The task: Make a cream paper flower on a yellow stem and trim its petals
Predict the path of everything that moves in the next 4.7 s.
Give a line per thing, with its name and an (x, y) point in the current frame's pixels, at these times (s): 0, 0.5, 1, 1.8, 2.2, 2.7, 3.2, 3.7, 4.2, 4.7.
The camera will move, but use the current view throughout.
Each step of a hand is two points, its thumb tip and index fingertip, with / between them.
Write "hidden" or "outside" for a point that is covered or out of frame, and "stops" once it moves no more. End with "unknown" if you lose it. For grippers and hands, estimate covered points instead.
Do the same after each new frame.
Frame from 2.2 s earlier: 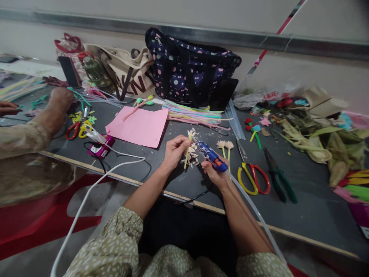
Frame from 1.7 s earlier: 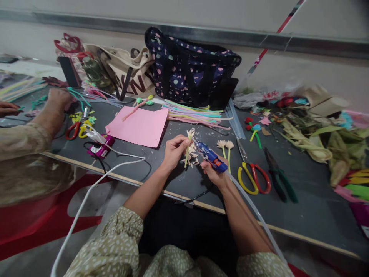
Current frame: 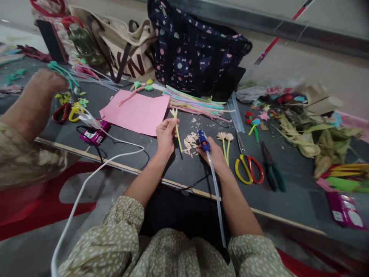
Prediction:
cream paper flower on yellow stem: (177, 129) (177, 129) (179, 130) (198, 144) (199, 144) (197, 144) (196, 150) stops
blue hot glue gun: hidden (202, 141) (202, 140) (228, 136) (227, 136) (228, 136) (236, 139) (232, 137) stops
left hand: (176, 117)/(177, 122) (177, 118)/(178, 122) (178, 118)/(179, 123) (202, 137)/(201, 140) (203, 138)/(202, 140) (203, 137)/(201, 140) (206, 143)/(202, 147) (207, 145)/(203, 149) stops

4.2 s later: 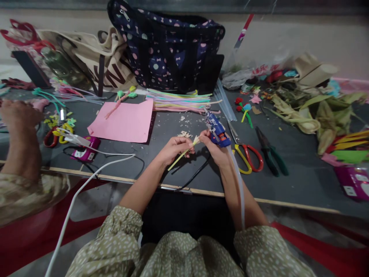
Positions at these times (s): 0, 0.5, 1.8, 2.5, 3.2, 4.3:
cream paper flower on yellow stem: (186, 152) (185, 152) (179, 138) stops
blue hot glue gun: (217, 131) (217, 132) (210, 139) (200, 145) stops
left hand: (194, 145)/(192, 149) (194, 145)/(193, 149) (180, 130)/(182, 135) stops
right hand: (200, 136)/(207, 137) (200, 135)/(207, 137) (199, 147)/(198, 144) (188, 152)/(192, 152) (188, 153)/(193, 152) (187, 152)/(188, 147)

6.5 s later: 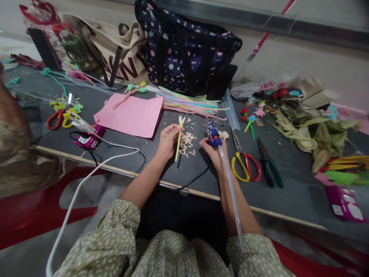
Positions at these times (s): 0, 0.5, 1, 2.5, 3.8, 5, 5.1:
cream paper flower on yellow stem: (180, 136) (176, 134) (176, 134) (184, 147) (186, 153) (181, 134) (181, 133)
blue hot glue gun: (214, 135) (197, 142) (198, 139) (232, 137) (222, 137) stops
left hand: (182, 126)/(181, 131) (177, 123)/(177, 128) (177, 124)/(178, 129) (194, 141)/(192, 145) (197, 148)/(194, 153) (182, 132)/(180, 133) (183, 132)/(180, 133)
right hand: (201, 142)/(205, 142) (195, 150)/(198, 146) (196, 146)/(198, 143) (211, 137)/(217, 138) (205, 144)/(209, 145) (206, 138)/(208, 138) (206, 138)/(208, 138)

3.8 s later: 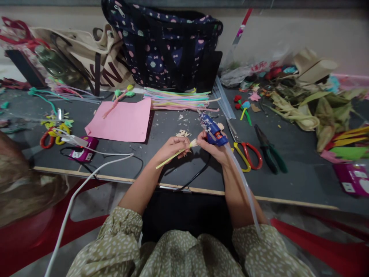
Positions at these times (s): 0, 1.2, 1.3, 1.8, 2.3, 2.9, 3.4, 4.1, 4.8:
cream paper flower on yellow stem: (179, 152) (169, 134) (170, 133) (171, 136) (174, 139) (177, 137) (183, 139) (177, 135) (178, 136)
blue hot glue gun: (214, 131) (213, 130) (213, 130) (212, 130) (215, 132) (209, 132) (209, 132) (202, 140) (198, 140)
left hand: (190, 146)/(188, 151) (170, 133)/(169, 133) (171, 133)/(169, 133) (172, 132)/(170, 133) (175, 132)/(174, 131) (180, 132)/(175, 134) (188, 137)/(182, 137) (178, 129)/(177, 129) (179, 129)/(178, 131)
right hand: (197, 141)/(202, 141) (198, 133)/(201, 133) (198, 134)/(201, 134) (197, 135)/(200, 135) (201, 132)/(199, 136) (196, 133)/(195, 138) (192, 137)/(195, 137) (191, 145)/(194, 143) (188, 147)/(189, 147)

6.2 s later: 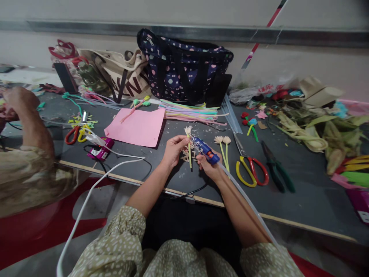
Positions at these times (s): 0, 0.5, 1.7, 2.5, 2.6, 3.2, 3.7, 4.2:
cream paper flower on yellow stem: (189, 144) (189, 144) (188, 144) (187, 142) (184, 140) (175, 140) (174, 140) (184, 144)
blue hot glue gun: (206, 150) hidden hidden (207, 149) (212, 148) (205, 147) (197, 151) (218, 143)
left hand: (190, 139)/(189, 140) (190, 139)/(189, 141) (190, 139)/(189, 140) (188, 138)/(186, 138) (185, 136)/(183, 136) (176, 131)/(174, 133) (174, 131)/(173, 133) (187, 138)/(185, 138)

